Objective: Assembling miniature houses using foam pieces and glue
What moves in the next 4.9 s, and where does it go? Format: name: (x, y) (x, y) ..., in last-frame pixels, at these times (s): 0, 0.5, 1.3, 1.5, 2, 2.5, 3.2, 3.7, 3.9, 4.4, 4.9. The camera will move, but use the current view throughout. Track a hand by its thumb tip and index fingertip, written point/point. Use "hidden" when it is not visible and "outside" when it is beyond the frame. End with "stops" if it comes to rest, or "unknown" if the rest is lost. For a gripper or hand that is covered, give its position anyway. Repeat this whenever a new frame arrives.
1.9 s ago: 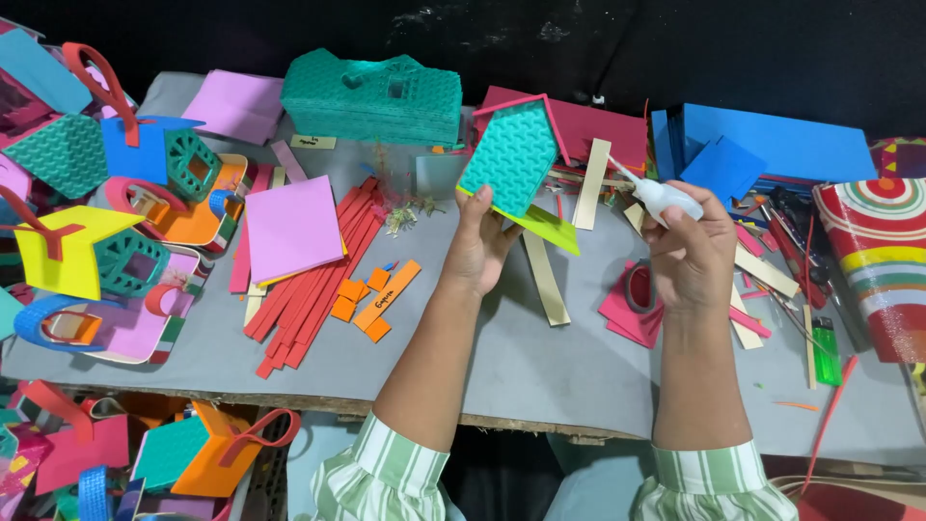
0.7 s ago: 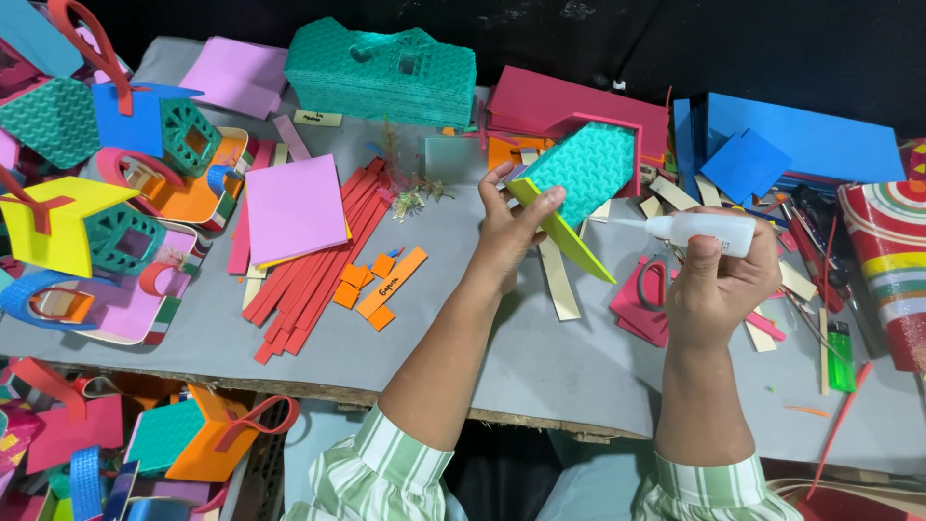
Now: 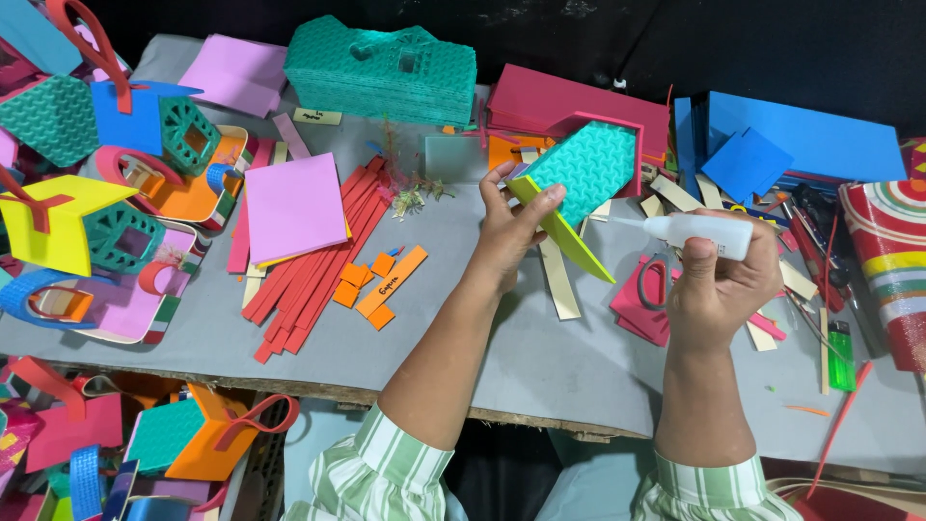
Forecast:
teal foam house with red roof and lime base: (580, 181) (579, 180) (578, 180) (578, 180) (577, 180) (576, 179) (575, 179) (566, 175) (566, 175) (567, 174) (559, 169)
white glue bottle: (697, 233) (695, 234) (700, 232) (683, 236) (676, 238) (683, 239) (683, 241) (683, 241) (685, 242) (680, 242) (692, 246)
left hand: (554, 191)/(517, 167) (555, 191)/(518, 167) (553, 189)/(516, 167) (552, 190)/(515, 167) (551, 189)/(514, 168) (551, 189)/(513, 168) (549, 189)/(512, 168) (542, 183)/(507, 168) (540, 183)/(506, 168) (541, 183)/(506, 167) (533, 178)/(501, 166)
right hand: (699, 240)/(704, 223) (695, 239)/(704, 225) (707, 236)/(701, 220) (685, 240)/(682, 224) (675, 242)/(677, 227) (682, 244)/(686, 229) (682, 245)/(685, 232) (680, 242)/(685, 233) (683, 244)/(689, 237) (677, 246)/(686, 233) (691, 246)/(698, 240)

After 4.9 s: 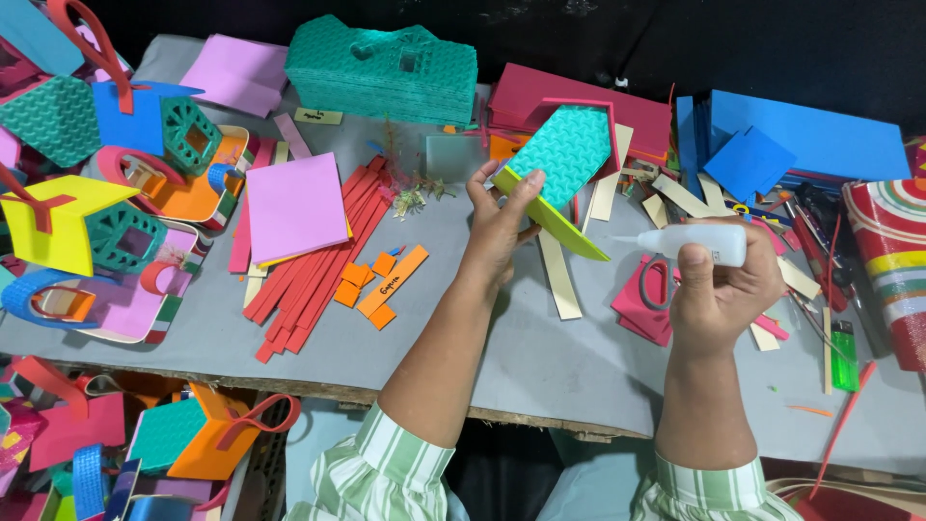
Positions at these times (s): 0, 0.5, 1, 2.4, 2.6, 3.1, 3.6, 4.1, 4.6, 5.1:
teal foam house with red roof and lime base: (560, 166) (553, 162) (546, 158) (554, 163) (553, 163) (553, 164) (551, 163) (546, 158) (545, 157) (536, 151)
white glue bottle: (694, 243) (705, 244) (716, 244) (729, 243) stops
left hand: (534, 176)/(502, 164) (525, 171)/(496, 163) (516, 168)/(491, 163) (509, 171)/(552, 188) (509, 169)/(553, 189) (510, 170)/(553, 189) (507, 170)/(552, 188) (504, 169)/(552, 186) (500, 169)/(550, 187) (494, 167)/(541, 183)
right hand: (693, 244)/(700, 238) (707, 243)/(713, 241) (721, 244)/(727, 239) (734, 251)/(739, 230) (737, 249)/(740, 231) (736, 247)/(739, 229) (734, 247)/(742, 232) (738, 245)/(745, 234) (736, 245)/(745, 237) (731, 239)/(742, 233)

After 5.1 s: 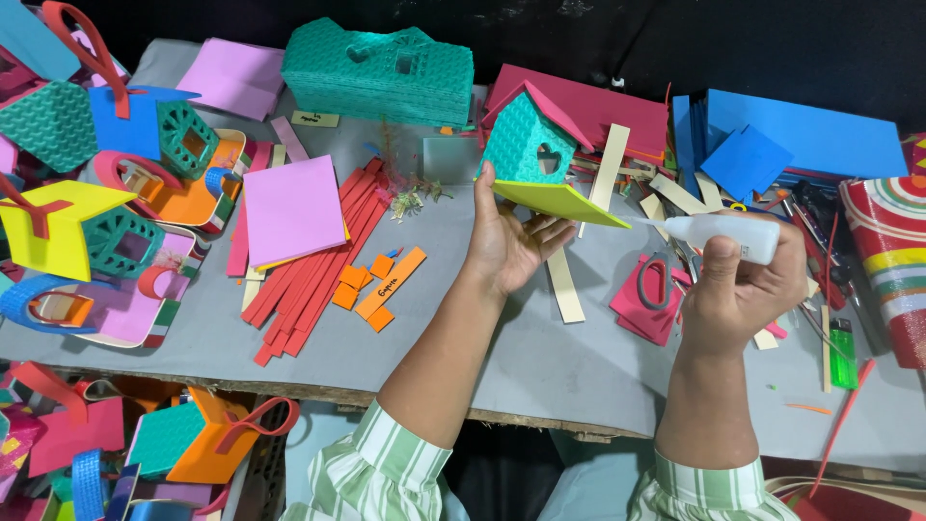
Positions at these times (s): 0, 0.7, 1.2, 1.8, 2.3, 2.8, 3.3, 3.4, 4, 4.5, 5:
teal foam house with red roof and lime base: (531, 152) (523, 147) (519, 144) (514, 143) (513, 142) (496, 134) (446, 129) (447, 131) (435, 130) (480, 148) (515, 160)
white glue bottle: (723, 234) (730, 229) (731, 226) (729, 225) (735, 224) (745, 203) (644, 200) (642, 202) stops
colorful patterned strip with cream back: (554, 253) (554, 253) (554, 253) (554, 253) (554, 253) (554, 253) (554, 253) (554, 253) (554, 253) (556, 260) (622, 296)
left hand: (488, 168)/(536, 184) (473, 164)/(533, 181) (468, 164)/(532, 182) (464, 164)/(529, 177) (461, 163)/(526, 176) (447, 160)/(509, 163) (410, 147)/(435, 154) (410, 146)/(428, 155) (388, 141)/(422, 145) (437, 143)/(439, 151) (472, 161)/(475, 167)
right hand: (724, 238)/(735, 232) (731, 227)/(740, 229) (735, 224)/(742, 229) (733, 219)/(743, 225) (738, 219)/(748, 225) (747, 201)/(757, 191) (637, 213)/(668, 181) (633, 222)/(660, 186) (567, 224)/(574, 209) (579, 241)/(556, 205) (662, 235)/(654, 176)

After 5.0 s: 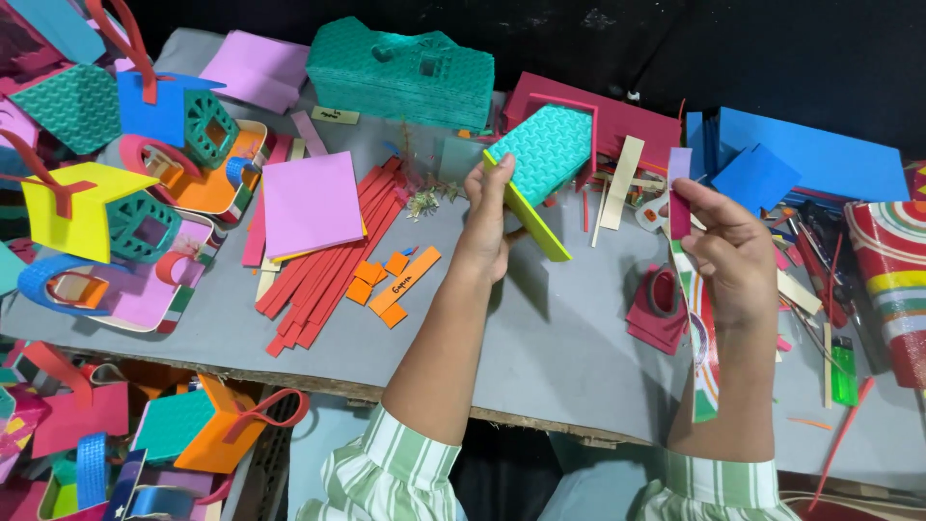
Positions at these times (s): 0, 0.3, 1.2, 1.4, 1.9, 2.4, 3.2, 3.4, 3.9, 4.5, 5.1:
teal foam house with red roof and lime base: (544, 162) (564, 172) (571, 179) stops
colorful patterned strip with cream back: (692, 287) (666, 297) (634, 302) (633, 302) (632, 302) (639, 302) (632, 301) (632, 301) (632, 303) (624, 304) (614, 297)
left hand: (505, 161)/(501, 167) (533, 168)/(515, 167) (556, 167)/(516, 167) (555, 165)/(516, 167) (557, 164)/(515, 164) (583, 207)/(516, 164) (579, 210)/(513, 165) stops
right hand: (685, 242)/(680, 185) (633, 233)/(620, 204) (597, 243)/(579, 210) (596, 245)/(577, 211) (590, 244)/(575, 209) (600, 244)/(586, 214) (586, 250)/(572, 204) (585, 250)/(570, 203) (593, 247)/(582, 205) (587, 249)/(579, 197) (585, 250)/(578, 199)

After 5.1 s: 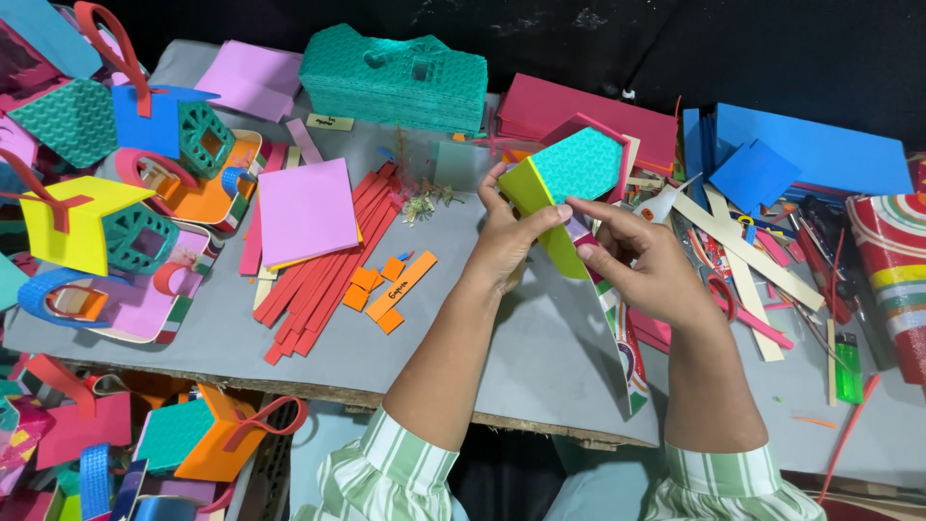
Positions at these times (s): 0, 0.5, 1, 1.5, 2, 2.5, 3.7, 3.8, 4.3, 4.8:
teal foam house with red roof and lime base: (569, 179) (572, 178) (561, 163) (523, 145) (537, 146) (553, 198) (549, 247) stops
colorful patterned strip with cream back: (611, 301) (615, 293) (627, 276) (632, 196) (654, 183) (686, 117) (627, 197) (625, 206) (630, 218) (629, 229)
left hand: (573, 214)/(507, 167) (582, 218)/(512, 167) (564, 196)/(506, 166) (487, 162)/(516, 174) (494, 161)/(539, 182) (504, 165)/(456, 149) (567, 261)/(569, 248) (574, 267)/(575, 254) (570, 268)/(572, 251) (565, 275)/(574, 257)
right hand: (581, 253)/(574, 202) (585, 230)/(577, 199) (651, 199)/(633, 168) (653, 246)/(673, 165) (586, 209)/(592, 197) (628, 208)/(630, 194) (596, 250)/(599, 231) (596, 252)/(605, 238) (598, 259)/(600, 236) (652, 246)/(642, 210)

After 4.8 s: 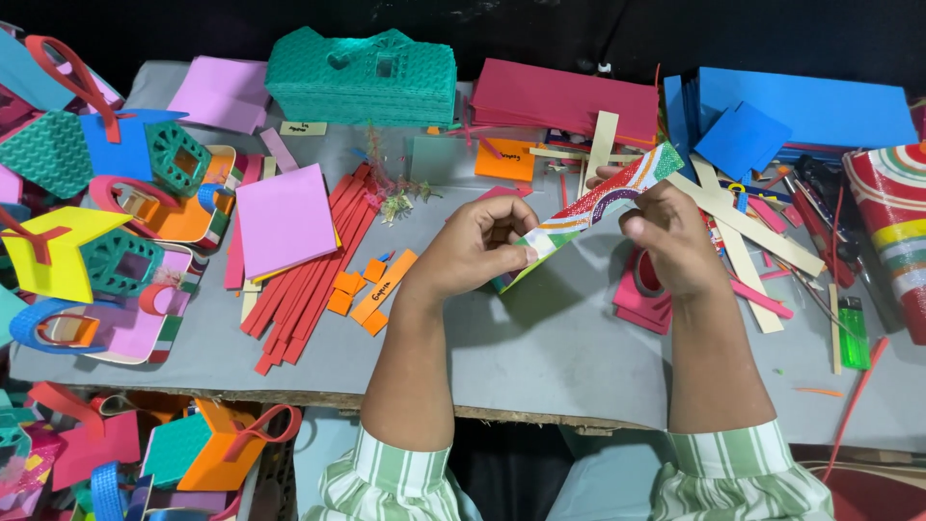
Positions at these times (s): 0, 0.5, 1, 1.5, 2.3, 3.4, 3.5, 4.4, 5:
left hand: (531, 258)/(539, 239) (531, 263)/(541, 243) (533, 261)/(547, 224) (534, 260)/(555, 247) (535, 265)/(559, 252) (536, 266)/(563, 248) (536, 265)/(563, 247) (542, 267)/(576, 245) (553, 258)/(595, 230)
right hand: (619, 221)/(610, 185) (604, 203)/(605, 177) (604, 205)/(609, 175) (601, 206)/(610, 175) (601, 205)/(608, 178) (599, 200)/(602, 177) stops

